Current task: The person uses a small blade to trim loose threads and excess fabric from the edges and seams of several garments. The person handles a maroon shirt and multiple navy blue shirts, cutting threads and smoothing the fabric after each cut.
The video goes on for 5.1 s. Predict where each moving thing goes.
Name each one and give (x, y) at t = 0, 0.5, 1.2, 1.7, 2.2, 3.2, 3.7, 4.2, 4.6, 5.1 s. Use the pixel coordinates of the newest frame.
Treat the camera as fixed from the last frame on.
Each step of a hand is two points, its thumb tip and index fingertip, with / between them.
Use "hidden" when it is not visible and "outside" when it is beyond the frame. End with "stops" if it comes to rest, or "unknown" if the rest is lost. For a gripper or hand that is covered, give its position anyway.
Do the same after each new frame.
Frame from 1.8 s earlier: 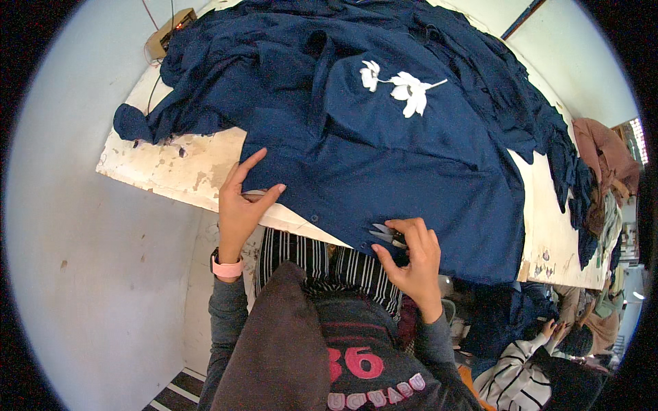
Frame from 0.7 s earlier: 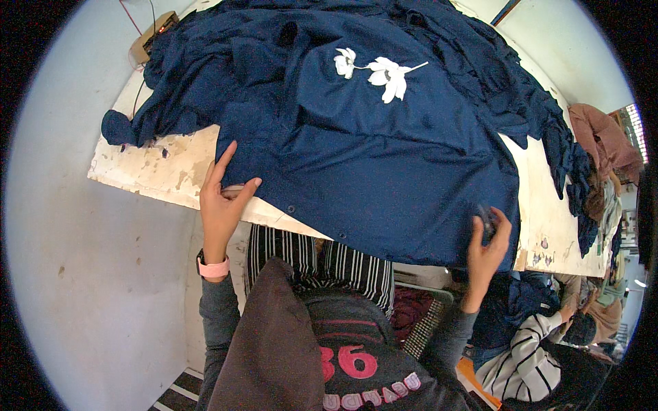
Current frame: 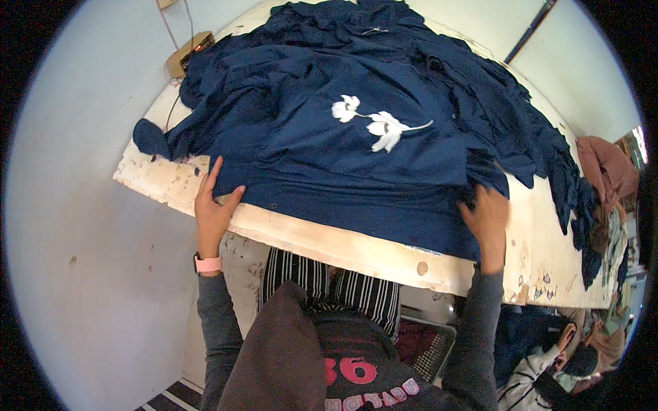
navy shirt with white flower print: (344, 154) (348, 151) (349, 151) (352, 152) (352, 153) (352, 152) (350, 163) (345, 163) (372, 167) (366, 180)
small black thread snips: (441, 222) (354, 211) (346, 222) (409, 233) (394, 234) (425, 247) (444, 265) (431, 270) (457, 261) (392, 272)
left hand: (241, 188)/(223, 155) (245, 187)/(226, 154) (246, 186)/(227, 153) (243, 186)/(224, 154) (242, 186)/(224, 154) (235, 183)/(219, 153) (217, 169)/(205, 145) (214, 168)/(202, 144) (382, 242)/(379, 209) (335, 235)/(339, 193)
right hand: (463, 202)/(478, 187) (352, 217)/(363, 207) (343, 226)/(355, 216) (407, 238)/(415, 225) (393, 240)/(398, 231) (425, 255)/(432, 242) (445, 271)/(453, 259) (434, 276)/(440, 265) (454, 268)/(463, 260) (391, 282)/(402, 274)

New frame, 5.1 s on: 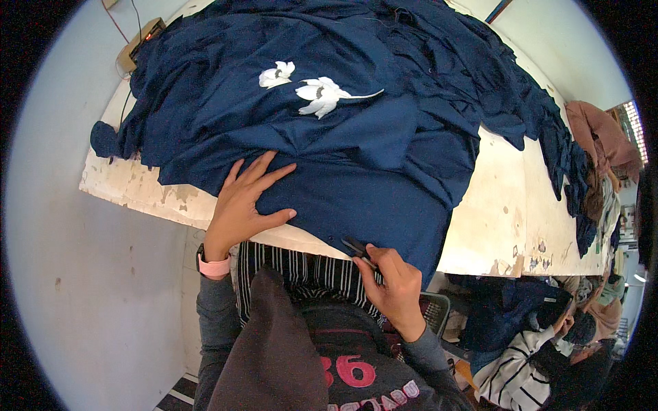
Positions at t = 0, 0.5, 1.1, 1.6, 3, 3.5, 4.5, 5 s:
navy shirt with white flower print: (319, 149) (317, 152) (327, 151) (327, 152) (302, 198) (293, 160) (296, 178) (298, 176)
small black thread snips: (359, 251) (347, 249) (401, 268) (390, 267) hidden (407, 205) (341, 240) (330, 237)
right hand: (360, 262)/(371, 253) (350, 262)/(357, 251) (403, 277)/(412, 265) (389, 277)/(398, 265) (599, 191)/(600, 183) (405, 183)/(390, 183) (331, 250)/(343, 232) (322, 237)/(331, 227)

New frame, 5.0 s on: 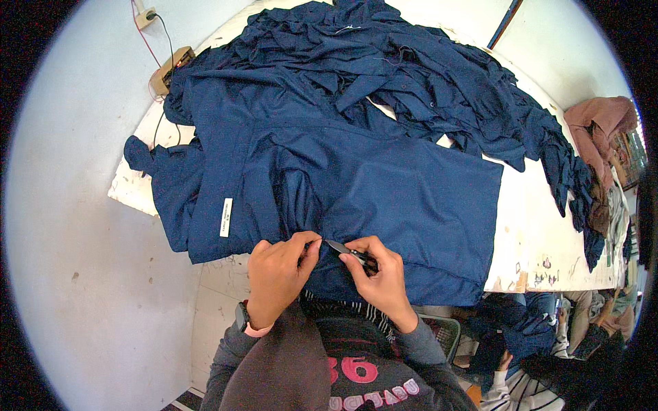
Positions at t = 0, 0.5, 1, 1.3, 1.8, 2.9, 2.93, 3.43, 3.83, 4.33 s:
navy shirt with white flower print: (324, 200) (321, 199) (316, 199) (314, 195) (318, 193) (368, 215) (371, 215) (360, 168) (361, 180) (357, 201)
small black thread snips: (350, 254) (354, 245) (361, 213) (338, 210) (413, 207) hidden hidden (513, 151) (403, 222) (412, 250)
left hand: (317, 245)/(315, 240) (307, 246)/(303, 241) (304, 267)/(296, 242) (310, 267)/(303, 238) (289, 252)/(281, 255) (208, 228)/(193, 207) (187, 220)/(170, 199) (224, 130)/(205, 101) (294, 213)/(267, 159) (292, 258)/(256, 204)
right hand: (342, 254)/(350, 246) (338, 243)/(346, 232) (343, 212)/(332, 199) (349, 212)/(329, 200) (397, 196)/(386, 178) (611, 230)/(616, 228) (617, 223)/(622, 222) (505, 147)/(503, 143) (404, 225)/(391, 198) (411, 253)/(400, 225)

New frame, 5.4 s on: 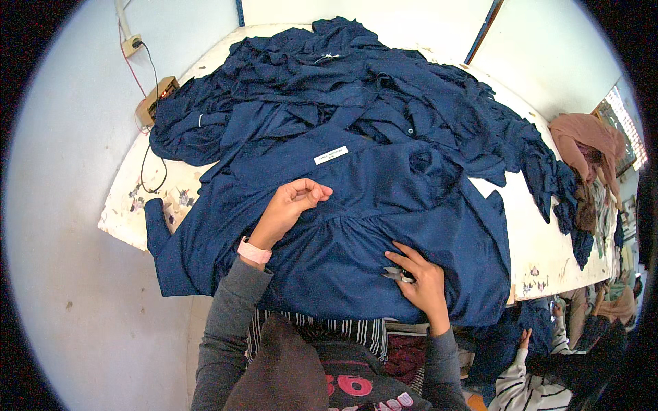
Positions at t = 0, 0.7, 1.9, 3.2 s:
navy shirt with white flower print: (344, 226) (331, 232) (335, 248) (330, 247)
small black thread snips: (398, 274) (359, 226) (324, 237) (325, 263)
left hand: (323, 192)/(324, 198) (327, 186)/(333, 185) (295, 263)/(279, 231) (293, 273)/(286, 246)
right hand: (393, 275)/(390, 250) (344, 224)/(359, 224) (313, 242)/(307, 228) (319, 273)/(319, 254)

